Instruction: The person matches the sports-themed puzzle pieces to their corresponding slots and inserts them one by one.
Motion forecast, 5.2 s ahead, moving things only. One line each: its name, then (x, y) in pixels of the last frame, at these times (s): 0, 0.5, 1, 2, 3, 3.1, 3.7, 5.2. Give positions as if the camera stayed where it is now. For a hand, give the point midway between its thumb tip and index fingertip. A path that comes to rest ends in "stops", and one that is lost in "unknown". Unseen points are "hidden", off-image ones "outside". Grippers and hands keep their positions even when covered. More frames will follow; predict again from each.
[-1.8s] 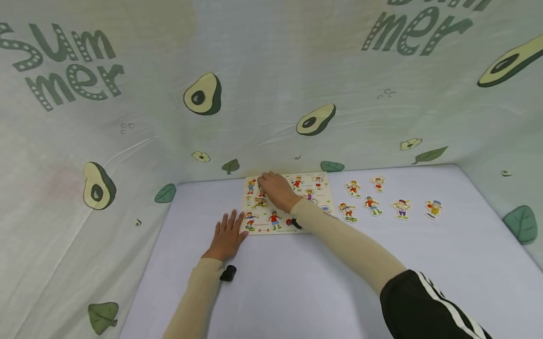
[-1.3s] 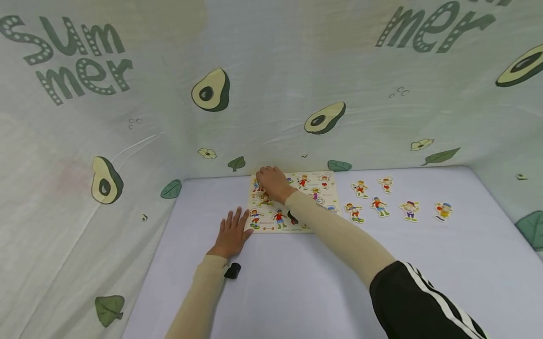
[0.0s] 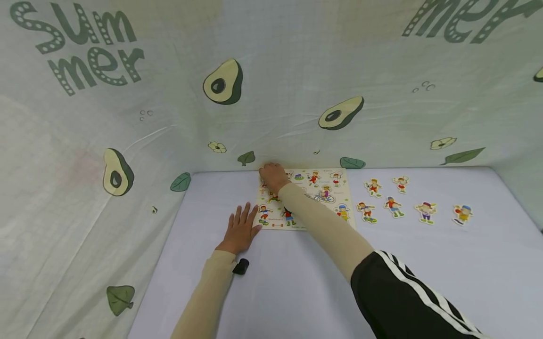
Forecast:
puzzle piece, skateboarder in red trousers: (367, 212) (367, 212) (367, 212) (367, 212) (368, 213) (367, 213) (365, 213) (276, 217)
right hand: (265, 178) (270, 178) (309, 187) (375, 212) (372, 212) (372, 212) (372, 212) (277, 213)

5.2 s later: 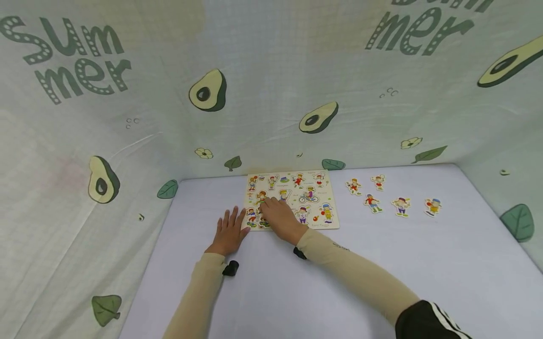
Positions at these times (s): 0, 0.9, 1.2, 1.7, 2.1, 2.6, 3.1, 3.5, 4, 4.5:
puzzle piece, skateboarder in red trousers: (263, 218) (252, 220) stops
right hand: (264, 214) (254, 213) (252, 213) (264, 209) (296, 209) (334, 208) (369, 206) (379, 207) stops

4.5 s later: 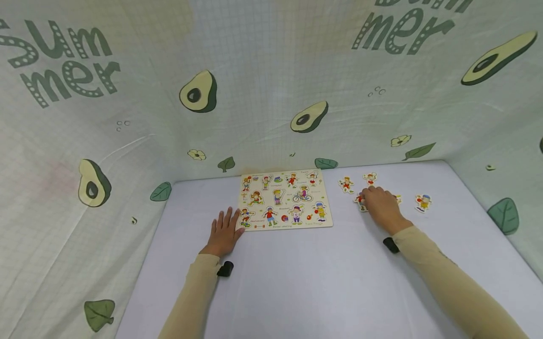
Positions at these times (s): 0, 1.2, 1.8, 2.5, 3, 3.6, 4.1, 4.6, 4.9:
puzzle piece, skater in red shirt and blue trousers: (361, 201) (324, 213) (299, 216) (277, 217) (270, 217) stops
right hand: (368, 202) (328, 211) (303, 216) (279, 216) (272, 217) (270, 216) (292, 211) (332, 206) (349, 201)

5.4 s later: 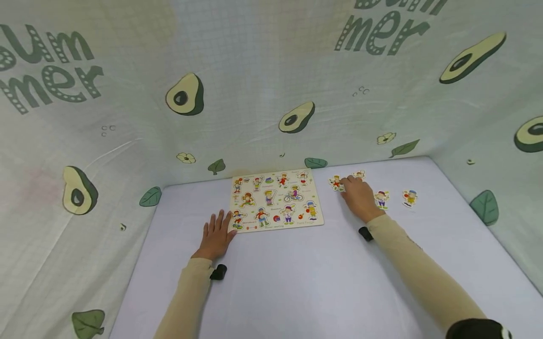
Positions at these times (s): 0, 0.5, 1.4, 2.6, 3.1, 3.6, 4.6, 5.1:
puzzle piece, running child in red outfit: (337, 183) (336, 182) (332, 185) (292, 183) (282, 181) stops
right hand: (345, 189) (344, 185) (338, 182) (294, 180) (286, 178) (285, 177) (284, 178) (288, 185)

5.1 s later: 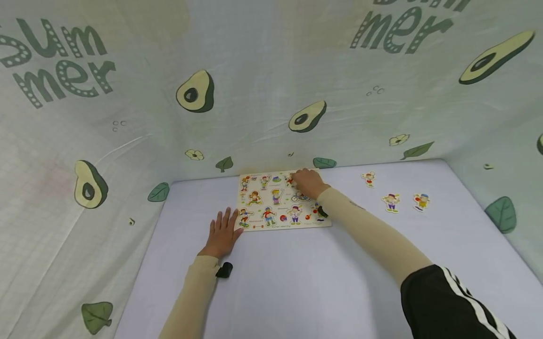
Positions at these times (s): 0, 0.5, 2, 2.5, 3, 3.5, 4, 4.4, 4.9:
puzzle piece, small child in red shorts: (369, 179) (369, 179) (369, 180) (369, 180) (358, 181) (335, 181) (317, 179) (311, 179) (311, 179)
right hand: (296, 184) (317, 183) (376, 181) (377, 178) (367, 178) (341, 178) (323, 178) (317, 176) (315, 175)

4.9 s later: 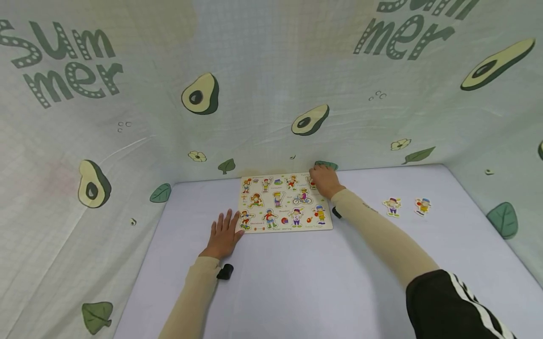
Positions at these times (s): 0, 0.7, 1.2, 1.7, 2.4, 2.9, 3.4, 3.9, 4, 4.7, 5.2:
puzzle piece, child in purple shorts with raised arms: (393, 206) (393, 206) (393, 206) (393, 206) (393, 206) (392, 206) (391, 206) (392, 206) (392, 206) (363, 206) (341, 210)
right hand: (316, 178) (316, 180) (316, 184) (332, 187) (362, 196) (388, 205) (397, 208) (398, 206) (399, 206) (367, 203) (344, 207)

